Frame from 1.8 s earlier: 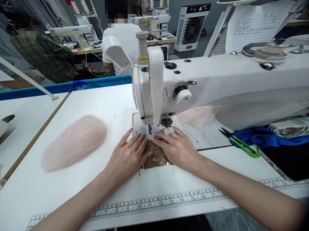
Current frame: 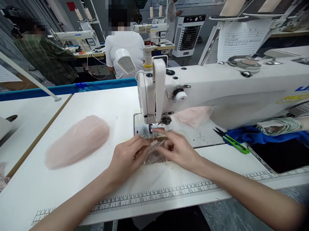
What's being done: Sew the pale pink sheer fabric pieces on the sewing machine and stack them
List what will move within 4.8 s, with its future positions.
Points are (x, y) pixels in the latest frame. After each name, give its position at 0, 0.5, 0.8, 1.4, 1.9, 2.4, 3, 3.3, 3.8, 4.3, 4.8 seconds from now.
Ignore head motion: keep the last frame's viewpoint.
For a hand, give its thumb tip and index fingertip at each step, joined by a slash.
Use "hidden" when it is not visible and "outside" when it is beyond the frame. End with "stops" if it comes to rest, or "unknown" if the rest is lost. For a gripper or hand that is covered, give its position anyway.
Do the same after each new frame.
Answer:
pale pink sheer fabric piece: (154, 156) (154, 171) (154, 170) (152, 166) (150, 167) (151, 166) (155, 169) (155, 170) (155, 170) (160, 174) (161, 162)
left hand: (147, 146)/(150, 147) (154, 151)/(150, 148) (153, 150)/(150, 149) (150, 147)/(154, 149) (151, 148)/(154, 149) (151, 149)/(152, 151) (152, 151)/(159, 146) (153, 154)/(160, 150) (150, 151)/(154, 151) (157, 160)/(156, 164) (151, 153)/(158, 150)
right hand: (158, 146)/(151, 136) (153, 149)/(158, 154) (157, 147)/(156, 150) (158, 149)/(155, 145) (158, 153)/(155, 150) (159, 152)/(154, 150) (165, 155)/(159, 156) (165, 155)/(158, 157) (165, 160)/(160, 164) (161, 155)/(163, 159) (157, 139)/(155, 141)

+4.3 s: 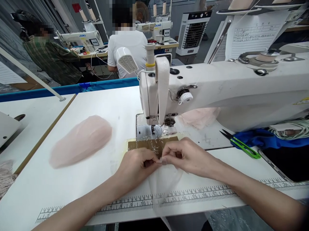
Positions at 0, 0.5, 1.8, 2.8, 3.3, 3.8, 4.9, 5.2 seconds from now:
pale pink sheer fabric piece: (162, 178) (164, 165) (160, 157) (160, 156) (160, 154) (159, 148) (160, 139) (159, 145)
left hand: (159, 163)/(158, 166) (153, 155)/(160, 153) (153, 149)/(157, 141) (153, 146)/(158, 139) (153, 145)/(157, 136) (152, 148)/(156, 148) (154, 137)/(152, 149) (154, 151)/(159, 145)
right hand: (164, 158)/(165, 162) (160, 141)/(158, 143) (161, 142)/(158, 135) (162, 140)/(156, 135) (164, 138)/(159, 135) (166, 147)/(164, 151) (160, 138)/(160, 138) (165, 145)/(164, 149)

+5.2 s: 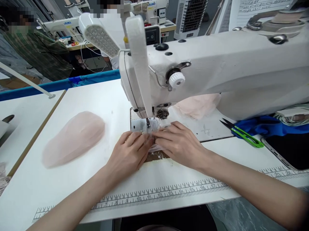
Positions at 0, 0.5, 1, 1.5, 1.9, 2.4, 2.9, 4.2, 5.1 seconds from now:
pale pink sheer fabric piece: (154, 140) (152, 136) (151, 133) (150, 134) (149, 133) (149, 132) (150, 132) (149, 135) (150, 132)
left hand: (148, 146)/(153, 140) (148, 145)/(153, 139) (145, 136)/(151, 131) (144, 138)/(151, 134) (144, 136)/(151, 132) (144, 133)/(151, 130) (144, 137)/(149, 129) (148, 139)/(150, 131) (152, 144)/(150, 128)
right hand: (159, 139)/(159, 143) (161, 138)/(156, 142) (162, 131)/(154, 134) (161, 133)/(153, 135) (162, 131)/(153, 134) (161, 129)/(154, 133) (150, 140)/(153, 128) (163, 135)/(154, 136) (160, 133)/(154, 127)

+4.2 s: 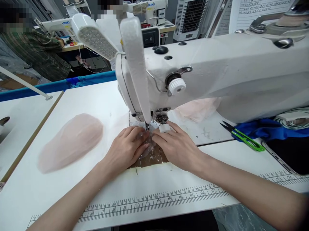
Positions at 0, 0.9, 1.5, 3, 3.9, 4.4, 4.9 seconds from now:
pale pink sheer fabric piece: (148, 138) (150, 135) (144, 131) (143, 130) (143, 131) (141, 128) (138, 123)
left hand: (147, 143)/(149, 134) (152, 147)/(149, 131) (144, 149)/(150, 144) (145, 146)/(150, 137) (146, 150)/(150, 141) (146, 146)/(148, 134) (147, 141)/(146, 128)
right hand: (163, 139)/(153, 139) (159, 136)/(153, 130) (160, 138)/(150, 137) (159, 138)/(151, 141) (154, 143)/(150, 140) (153, 138)/(150, 135) (153, 136)/(150, 133)

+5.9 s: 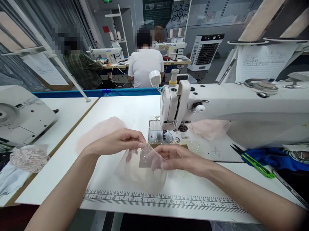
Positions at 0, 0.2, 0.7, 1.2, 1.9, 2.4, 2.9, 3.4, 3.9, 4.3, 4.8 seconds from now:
pale pink sheer fabric piece: (142, 166) (122, 171) (96, 145) (104, 135) (105, 135) (114, 135) hidden hidden hidden hidden hidden
pale pink sheer fabric piece: hidden hidden hidden hidden hidden hidden hidden (203, 129) (179, 180) (166, 180) (164, 175)
left hand: (145, 145)/(143, 152) (128, 145)/(128, 149) (89, 123)/(92, 128) (106, 119)/(107, 118) (93, 127)/(93, 122) (117, 129)/(121, 125) (176, 162)/(181, 160) (172, 156)/(178, 154) (166, 162)/(169, 161) (170, 155)/(166, 152) (164, 151)/(162, 150)
right hand: (159, 166)/(147, 155) (141, 151)/(139, 156) (113, 137)/(111, 134) (122, 130)/(121, 123) (125, 132)/(124, 123) (152, 150)/(146, 151) (213, 132)/(206, 129) (208, 125)/(205, 130) (175, 165)/(187, 170) (171, 159)/(170, 153) (171, 151)/(170, 153)

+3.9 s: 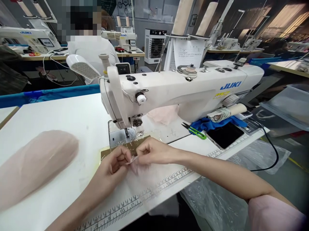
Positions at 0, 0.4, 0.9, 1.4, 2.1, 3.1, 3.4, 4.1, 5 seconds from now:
pale pink sheer fabric piece: (142, 176) (130, 184) (128, 179) (131, 172) (133, 171) (129, 176) (133, 166) (134, 164) (133, 162)
left hand: (128, 163)/(131, 161) (131, 154)/(127, 152) (126, 151)/(123, 151) (126, 151)/(130, 151) (126, 152)/(127, 155) (130, 156)/(130, 159) (126, 155)/(125, 145) (126, 152)/(133, 143) (128, 147)/(132, 138)
right hand: (136, 164)/(148, 163) (132, 159)/(131, 152) (133, 149)/(132, 152) (134, 150)/(131, 148) (134, 150)/(131, 149) (136, 154)/(134, 157) (133, 144)/(132, 148) (134, 144)/(132, 141) (134, 141)/(134, 138)

